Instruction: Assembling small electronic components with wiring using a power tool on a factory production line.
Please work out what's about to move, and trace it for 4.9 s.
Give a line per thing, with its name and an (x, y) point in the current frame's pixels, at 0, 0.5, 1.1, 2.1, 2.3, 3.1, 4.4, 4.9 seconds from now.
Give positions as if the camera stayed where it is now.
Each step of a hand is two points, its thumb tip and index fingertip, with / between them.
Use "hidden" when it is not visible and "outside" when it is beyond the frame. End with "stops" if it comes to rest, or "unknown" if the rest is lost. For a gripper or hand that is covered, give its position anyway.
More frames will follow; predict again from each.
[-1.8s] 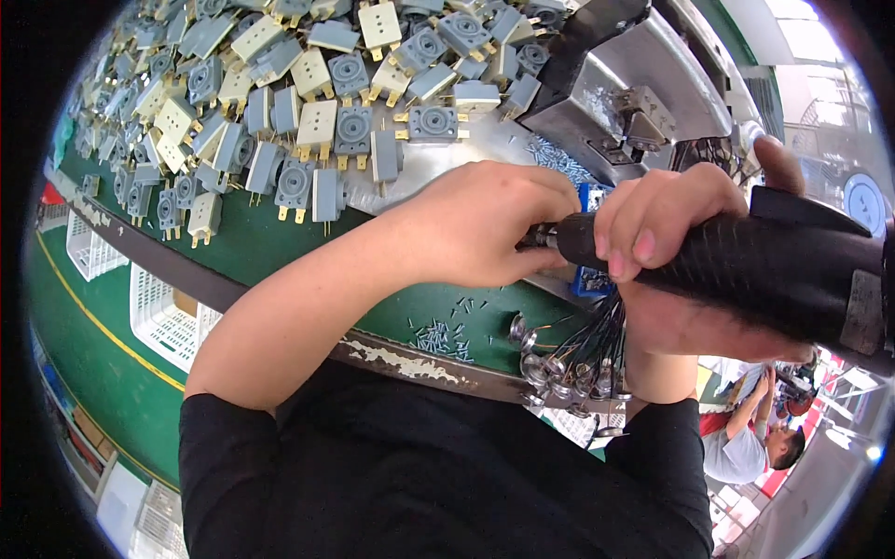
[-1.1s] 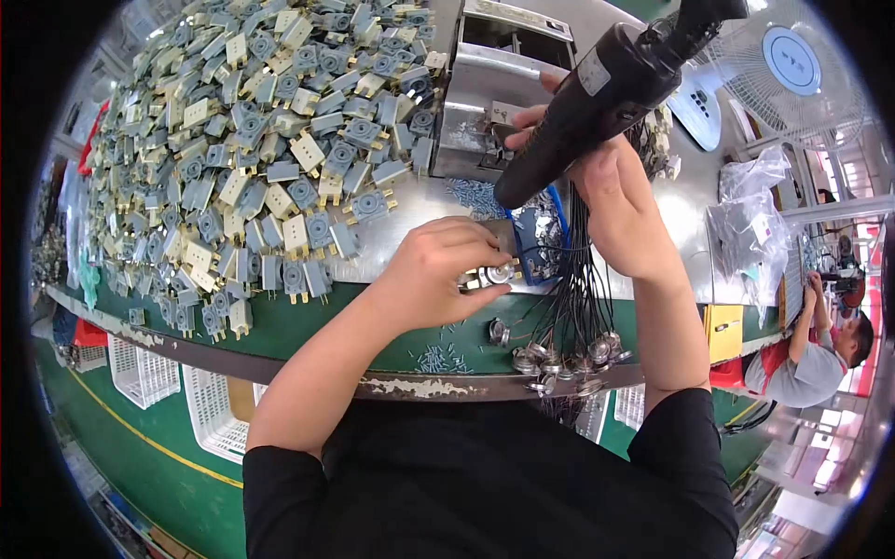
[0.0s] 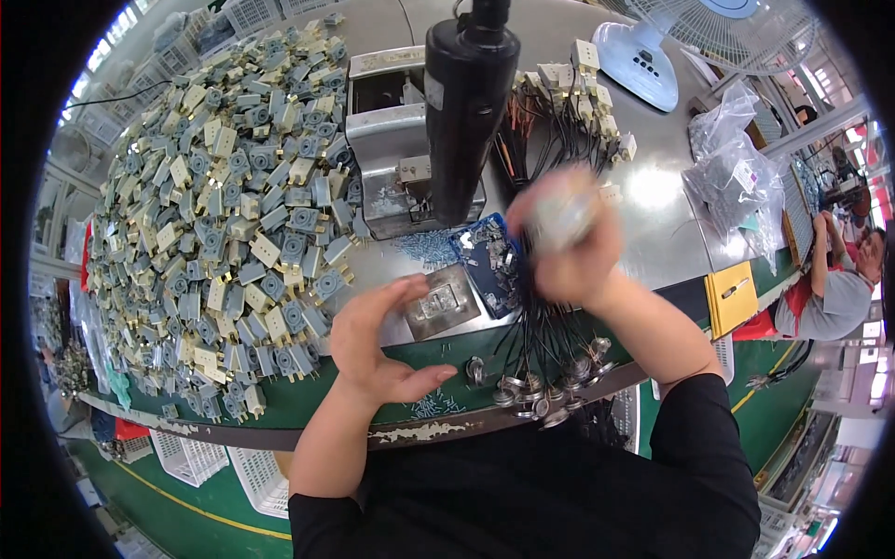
switch block with metal disc and wire attached: (562, 217) (571, 79) (576, 94) stops
bundle of black wires with metal discs: (538, 314) (538, 314) (538, 289) (542, 329) (543, 328) (543, 324) (546, 279) (532, 244)
round metal disc on black wire: hidden (599, 346) (599, 346) (587, 362) (589, 362) (615, 355) (651, 348) (632, 358)
left hand: (457, 350)/(402, 281) (476, 359)/(468, 339) (498, 364)/(490, 352) (512, 300)/(542, 287) (504, 303)/(535, 292) (501, 310)/(533, 300) (520, 328)/(507, 322) (535, 313)/(518, 309)
right hand: (523, 226)/(528, 192) (549, 67)/(561, 65) (533, 217)/(548, 217) (522, 221)/(535, 230) (521, 227)/(530, 231) (535, 238)/(538, 242) (543, 230)/(538, 236) (540, 235)/(533, 245)

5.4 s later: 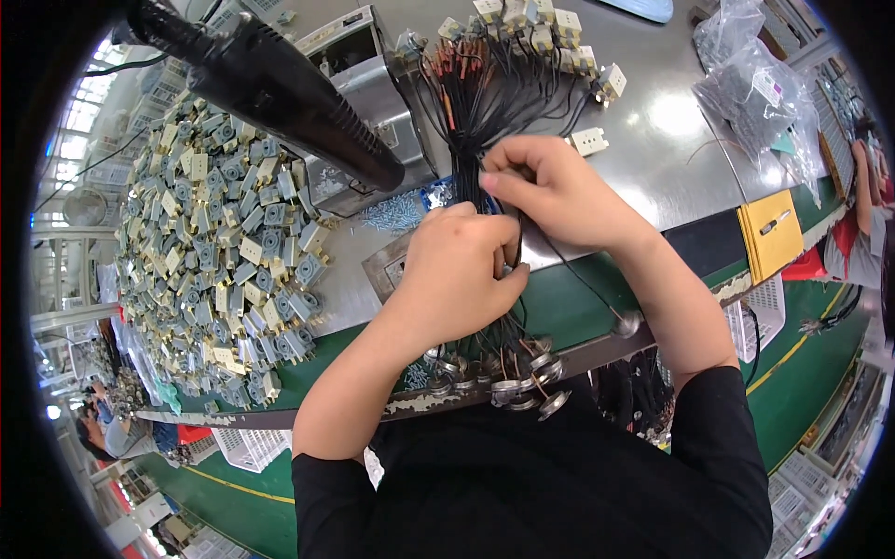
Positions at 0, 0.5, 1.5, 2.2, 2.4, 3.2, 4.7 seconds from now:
bundle of black wires with metal discs: (470, 193) (468, 194) (488, 274) (497, 279) (494, 285) (497, 305) (452, 201)
round metal disc on black wire: hidden hidden (533, 331) (560, 333) (563, 333) (555, 332) (539, 246)
round metal disc on black wire: (628, 324) (638, 323) (647, 323) (652, 328) (655, 321) (646, 321) (666, 297)
left hand: (518, 270)/(495, 269) (512, 271)/(495, 268) (505, 285)/(491, 262) (511, 302)/(500, 261) (504, 306)/(504, 257) (513, 263)/(514, 271) (471, 158)/(498, 174)
right hand: (487, 184)/(495, 189) (515, 149)/(504, 157) (528, 279)/(529, 289) (540, 298)/(547, 303) (548, 276)/(550, 285) (550, 224)/(549, 240) (546, 227)/(525, 214)

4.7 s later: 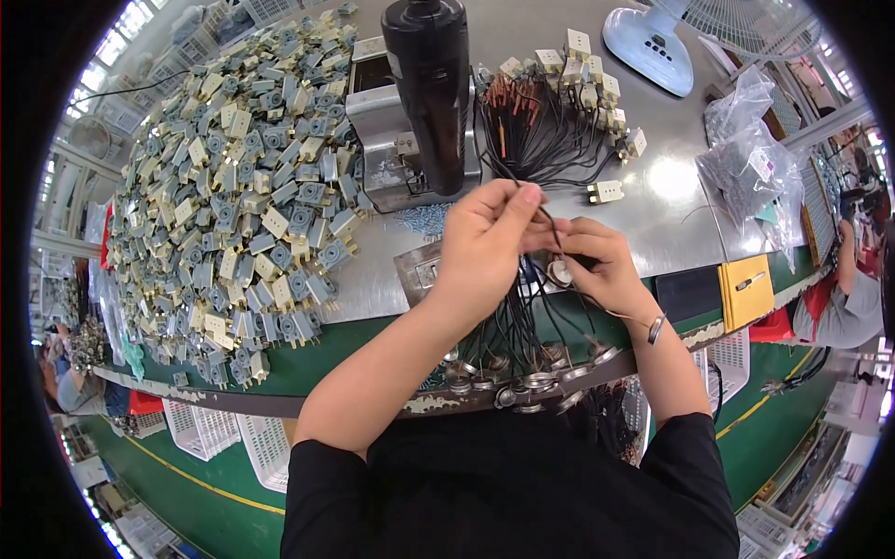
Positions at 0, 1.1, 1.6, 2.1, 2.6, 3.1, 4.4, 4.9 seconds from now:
round metal disc on black wire: (561, 271) (345, 314) (327, 331) (370, 300) (396, 294) (426, 314) (392, 246) (389, 265)
round metal disc on black wire: (656, 328) (584, 347) stops
left hand: (528, 185)/(543, 204) (382, 310)/(376, 310) (359, 336)/(348, 327) (347, 292)/(375, 280) (385, 299)/(419, 268) (437, 342)/(440, 307) (401, 245)/(402, 223) (387, 262)/(408, 285)
right hand: (562, 258)/(548, 243) (430, 305)/(417, 295) (407, 321)/(398, 305) (430, 282)/(412, 269) (437, 285)/(430, 275) (436, 324)/(451, 304) (445, 252)/(400, 223) (432, 262)/(389, 243)

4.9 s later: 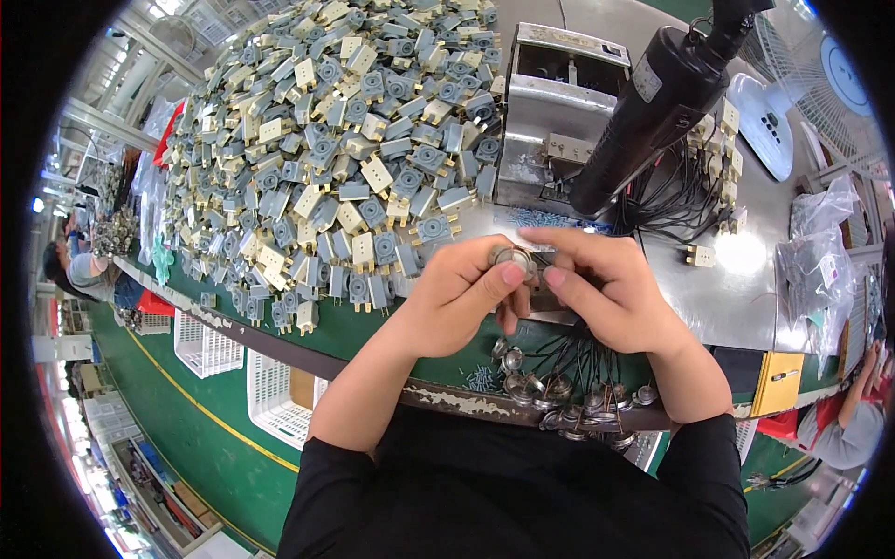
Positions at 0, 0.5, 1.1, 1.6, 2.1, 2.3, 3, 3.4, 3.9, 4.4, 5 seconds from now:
bundle of black wires with metal discs: (590, 349) (590, 349) (590, 349) (587, 311) (617, 338) (638, 341) (640, 331) stops
round metal disc on black wire: (513, 264) (517, 248) (541, 249) (744, 177) (611, 260) (612, 263) (591, 257) (661, 200) (627, 227) (632, 263) (625, 251)
grey switch block with brass terminals: (407, 261) (407, 261) (407, 263) (408, 265) (425, 281) (434, 298) (492, 303) (534, 281) stops
left hand: (514, 262)/(521, 289) (530, 249)/(537, 258) (452, 298)/(456, 249) (404, 281)/(412, 250) (414, 295)/(419, 266) (439, 316)/(420, 292) (498, 327)/(477, 286) (536, 302)/(532, 268) (534, 298)/(541, 282) (521, 259)/(535, 235) (501, 228)/(499, 215)
right hand: (559, 277)/(523, 243) (554, 269)/(523, 232) (577, 311)/(559, 260) (621, 254)/(616, 240) (611, 288)/(621, 278) (631, 291)/(632, 275) (625, 271)/(632, 259) (639, 266)/(629, 252) (629, 289)/(615, 277) (650, 303)/(634, 312) (648, 287)/(623, 301)

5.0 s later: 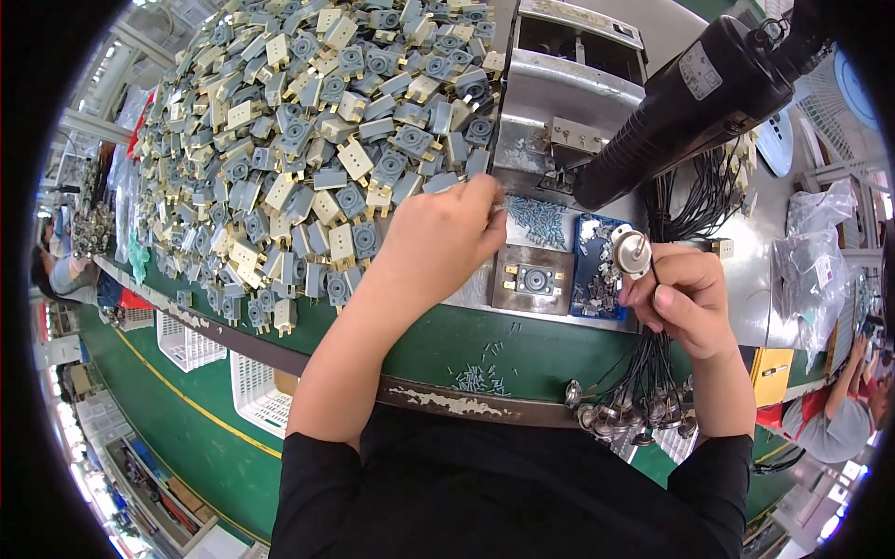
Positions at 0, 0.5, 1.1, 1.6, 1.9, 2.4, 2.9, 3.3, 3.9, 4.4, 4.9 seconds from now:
round metal disc on black wire: (632, 252) (643, 250) (598, 245) (568, 252) (551, 253) (538, 277) stops
left hand: (491, 218)/(488, 204) (507, 240)/(527, 220) (528, 289)/(540, 269) (528, 298)/(538, 272) (533, 304)/(540, 266) (539, 298)/(542, 261) (537, 302)/(546, 269) (536, 303)/(547, 272) (539, 302)/(541, 271) stops
right hand: (657, 293)/(626, 305) (664, 281)/(639, 268) (617, 266)/(599, 260) (593, 274)/(585, 261) (582, 273)/(573, 263) (572, 282)/(566, 273) (582, 291)/(565, 275) (592, 281)/(569, 264) (585, 272)/(579, 263) (579, 284)/(567, 272) (574, 272)/(567, 249)

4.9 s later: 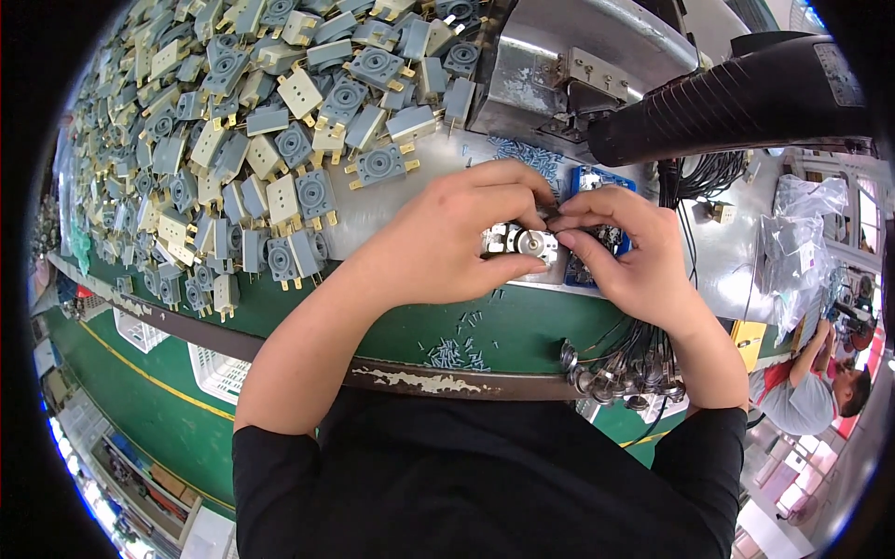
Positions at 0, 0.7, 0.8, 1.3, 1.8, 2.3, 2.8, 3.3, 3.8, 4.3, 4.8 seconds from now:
black electric screwdriver: (734, 101) (734, 101) (734, 101) (734, 101) (734, 101) (734, 101) (734, 101) (734, 90) (785, 61) (765, 46) (788, 142)
right hand: (571, 234)/(565, 207) (565, 254)/(567, 229) (565, 251)/(566, 226) (573, 246)/(574, 235) (566, 248)/(577, 212) (561, 248)/(568, 206) (555, 244)/(570, 192) (844, 142)/(721, 13) unknown

